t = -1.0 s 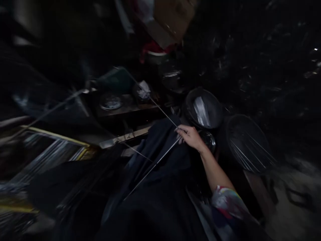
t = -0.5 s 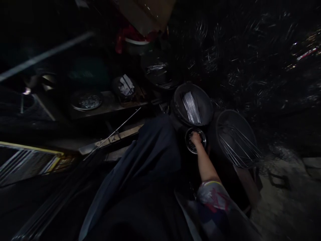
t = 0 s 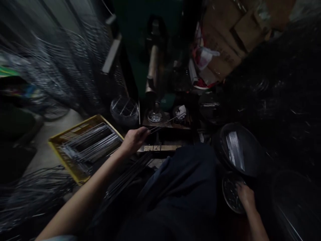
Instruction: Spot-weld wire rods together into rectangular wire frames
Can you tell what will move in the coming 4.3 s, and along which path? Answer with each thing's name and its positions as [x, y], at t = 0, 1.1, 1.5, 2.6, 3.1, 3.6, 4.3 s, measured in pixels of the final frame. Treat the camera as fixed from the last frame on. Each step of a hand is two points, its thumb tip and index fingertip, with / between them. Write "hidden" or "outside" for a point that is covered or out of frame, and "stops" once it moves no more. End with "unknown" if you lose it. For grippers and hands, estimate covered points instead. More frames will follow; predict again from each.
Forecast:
rectangular wire frame: [163, 127] [153, 129] [149, 126] [147, 120] [145, 119] [151, 116] [146, 123]
left hand: [150, 132]/[148, 135] [139, 142]/[141, 144] [134, 142]/[136, 143] [133, 136]/[136, 137] [133, 132]/[136, 134] [135, 126]/[138, 129] [139, 126]/[141, 130]
right hand: [235, 179]/[236, 183] [167, 133]/[168, 138] [154, 126]/[155, 130] [153, 119]/[157, 122] [153, 117]/[154, 119] [157, 115]/[160, 118] [152, 148]/[155, 153]

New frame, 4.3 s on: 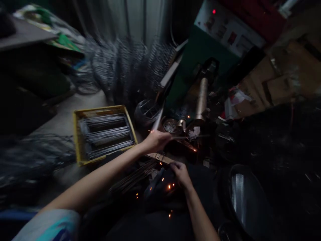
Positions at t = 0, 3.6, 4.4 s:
stack of wire frames: hidden [143, 172] [129, 172]
right hand: [171, 163]/[170, 169] [149, 201]/[155, 199] [163, 180]/[163, 165]

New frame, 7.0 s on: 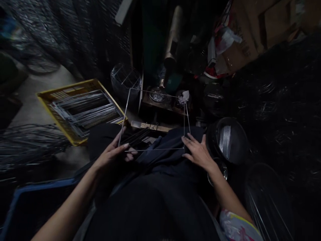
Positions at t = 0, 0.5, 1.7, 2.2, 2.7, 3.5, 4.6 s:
rectangular wire frame: [155, 121] [164, 132] [161, 131] [161, 128] [163, 96] [157, 61] [158, 136]
short straight wire rod: [185, 126] [161, 127] [165, 130] [164, 127] [165, 94] [158, 57] [158, 133]
left hand: [131, 146]/[124, 130] [134, 156]/[127, 142] [125, 163]/[123, 144] [125, 160]/[120, 142] [133, 118]/[125, 103] [131, 79]/[122, 69] [103, 102]/[118, 102]
right hand: [184, 153]/[180, 137] [161, 162]/[157, 142] [169, 166]/[161, 146] [168, 165]/[160, 144] [165, 125]/[164, 106] [168, 87]/[169, 79] [174, 162]/[177, 164]

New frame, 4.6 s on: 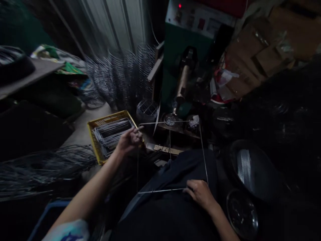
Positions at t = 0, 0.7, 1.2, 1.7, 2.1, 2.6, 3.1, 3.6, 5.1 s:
rectangular wire frame: [171, 157] [181, 144] [187, 136] [180, 127] [173, 125] [172, 124] [171, 122] [172, 119] [176, 116]
right hand: [186, 188]/[189, 190] [241, 198]/[241, 196] [242, 206]/[240, 203] [221, 176]/[220, 178] [190, 136]/[190, 139] [174, 124]/[175, 128] [174, 121]/[175, 125] [175, 119]/[176, 123] [180, 114]/[181, 119]

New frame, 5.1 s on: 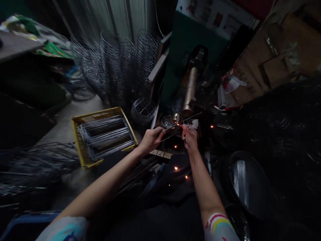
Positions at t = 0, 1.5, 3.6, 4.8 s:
rectangular wire frame: hidden hidden [171, 189] [171, 174]
left hand: [164, 131]/[163, 135] [85, 158]/[84, 156] [127, 215]/[130, 187] [137, 205]/[132, 179]
right hand: [184, 124]/[183, 129] [153, 179]/[153, 180] [243, 184]/[241, 179] [169, 210]/[166, 180]

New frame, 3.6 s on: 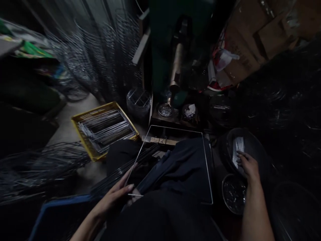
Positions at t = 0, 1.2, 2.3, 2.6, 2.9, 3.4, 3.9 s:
rectangular wire frame: [171, 164] [169, 152] [171, 147] [171, 147] [171, 146] [170, 144] [169, 137]
short straight wire rod: hidden [166, 145] [173, 146] [174, 146] [173, 145] [172, 144] [172, 137]
left hand: [132, 185]/[133, 167] [140, 177]/[134, 160] [139, 181]/[134, 162] [138, 182]/[132, 162] [138, 181]/[132, 161] [137, 180]/[134, 160] [141, 171]/[135, 151]
right hand: [238, 153]/[237, 151] [169, 179]/[165, 156] [177, 186]/[170, 161] [178, 185]/[171, 161] [177, 183]/[171, 160] [176, 183]/[171, 159] [172, 172]/[170, 152]

